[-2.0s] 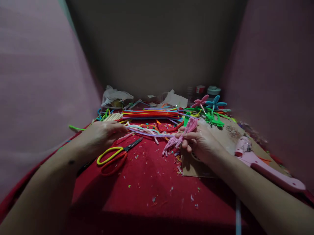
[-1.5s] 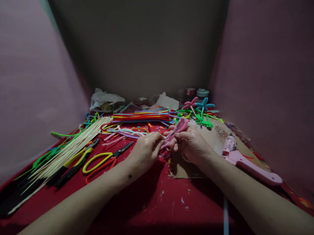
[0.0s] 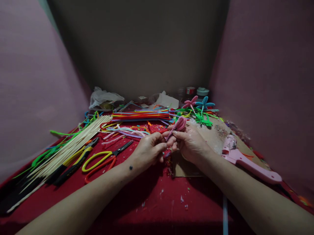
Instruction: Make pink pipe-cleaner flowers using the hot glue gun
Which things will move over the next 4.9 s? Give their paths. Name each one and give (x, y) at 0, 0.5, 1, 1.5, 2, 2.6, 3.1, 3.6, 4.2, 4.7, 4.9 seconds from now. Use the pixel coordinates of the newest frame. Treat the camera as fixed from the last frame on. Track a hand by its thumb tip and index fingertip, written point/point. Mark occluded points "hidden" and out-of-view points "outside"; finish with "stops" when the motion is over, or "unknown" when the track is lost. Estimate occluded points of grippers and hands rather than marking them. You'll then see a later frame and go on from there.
pink pipe-cleaner flower on a stem: (179, 125) (180, 125) (180, 123) (173, 123) (171, 125) (174, 121) (176, 120) (176, 120) (181, 116) (180, 118) (178, 119)
pink pipe-cleaner petal piece: (163, 145) (163, 145) (163, 145) (163, 145) (163, 145) hidden hidden hidden (165, 142) (162, 122) (172, 121)
left hand: (174, 142)/(171, 145) (173, 143)/(167, 148) (171, 139)/(169, 135) (170, 132)/(169, 134) (172, 134)/(170, 136) (168, 136)/(166, 142) (172, 138)/(170, 143) (174, 138)/(171, 143) (163, 139)/(158, 142) (163, 131)/(160, 135) (171, 131)/(168, 134)
right hand: (171, 133)/(170, 129) (169, 132)/(167, 127) (172, 131)/(170, 127) (170, 130)/(171, 132) (169, 133)/(169, 133) (171, 129)/(176, 129) (175, 130)/(176, 128) (172, 129)/(176, 130) (178, 126)/(182, 126) (176, 129)/(180, 128) (175, 129)/(179, 128)

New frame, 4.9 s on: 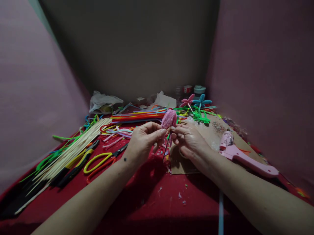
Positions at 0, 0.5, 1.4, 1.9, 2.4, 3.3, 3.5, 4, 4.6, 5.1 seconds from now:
pink pipe-cleaner flower on a stem: (173, 118) (172, 119) (172, 118) (175, 119) (177, 113) (173, 115) (167, 117) (164, 121) (162, 125) (166, 127)
left hand: (166, 130)/(163, 133) (172, 130)/(170, 135) (173, 130)/(167, 131) (171, 129)/(174, 136) (171, 125)/(172, 131) (166, 126)/(169, 133) (164, 128)/(159, 139) (159, 134)/(155, 143) (156, 134)/(153, 145) (157, 142)/(162, 145)
right hand: (170, 128)/(174, 127) (169, 129)/(172, 128) (169, 128)/(169, 129) (172, 128)/(172, 129) (173, 120)/(179, 126) (167, 121)/(168, 120) (165, 120)/(167, 108) (160, 122)/(161, 111) (158, 123)/(159, 118) (157, 129)/(159, 125)

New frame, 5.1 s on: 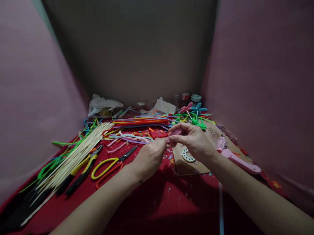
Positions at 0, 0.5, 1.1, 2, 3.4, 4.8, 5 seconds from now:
pink pipe-cleaner flower on a stem: (175, 134) (172, 134) (157, 124) (144, 117) (152, 120) (164, 129) (164, 128)
white perforated thread spool: (188, 155) (188, 155) (185, 147) (160, 141) (167, 143) hidden hidden
left hand: (166, 147)/(170, 149) (165, 144)/(164, 151) (159, 132)/(160, 139) (148, 125)/(153, 131) (153, 128)/(156, 135) (164, 137)/(161, 147) (163, 136)/(160, 146)
right hand: (169, 137)/(170, 132) (178, 131)/(174, 123) (186, 151)/(181, 135) (166, 135)/(158, 137) (165, 138)/(166, 141) (163, 137)/(166, 144) (163, 138)/(164, 143)

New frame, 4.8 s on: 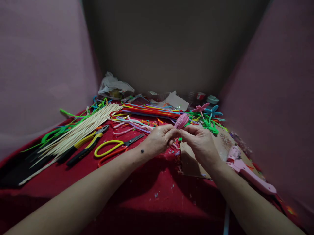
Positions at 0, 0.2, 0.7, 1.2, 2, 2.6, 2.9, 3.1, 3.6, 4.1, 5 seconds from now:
pink pipe-cleaner flower on a stem: (182, 121) (181, 121) (185, 122) (187, 121) (188, 121) (189, 119) (190, 120) (190, 122) stops
left hand: (179, 130)/(174, 140) (179, 129)/(173, 138) (181, 129)/(177, 139) (186, 133)/(179, 141) (177, 136)/(182, 131) (181, 129)/(179, 130) (181, 130)/(179, 133) (180, 132)/(177, 136) (180, 132)/(179, 140) (174, 135)/(176, 138) (181, 138)/(176, 144)
right hand: (178, 130)/(180, 138) (178, 131)/(177, 136) (178, 132)/(175, 128) (180, 132)/(179, 128) (181, 130)/(181, 129) (181, 131)/(181, 127) (182, 134)/(182, 128) (181, 134)/(182, 130) (181, 135)/(182, 130) (179, 132)/(182, 128) (181, 134)/(183, 131)

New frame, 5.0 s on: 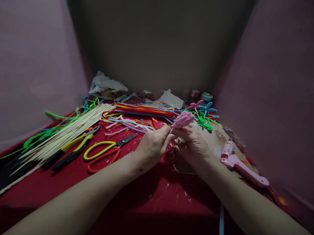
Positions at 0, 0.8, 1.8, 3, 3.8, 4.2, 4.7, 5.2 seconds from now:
white perforated thread spool: (180, 140) (182, 140) (182, 140) (185, 144) stops
left hand: (174, 136)/(170, 142) (177, 133)/(176, 144) (179, 134)/(175, 143) (176, 135)/(172, 146) (177, 135)/(178, 143) (177, 135)/(172, 142) (175, 131)/(173, 138) (178, 134)/(173, 143)

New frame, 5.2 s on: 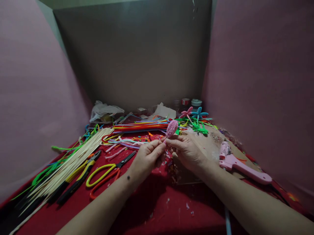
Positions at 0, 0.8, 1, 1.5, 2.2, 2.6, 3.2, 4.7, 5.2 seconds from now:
right hand: (167, 142)/(167, 142) (166, 142)/(163, 144) (165, 143)/(165, 146) (165, 142)/(163, 142) (166, 145)/(167, 151) stops

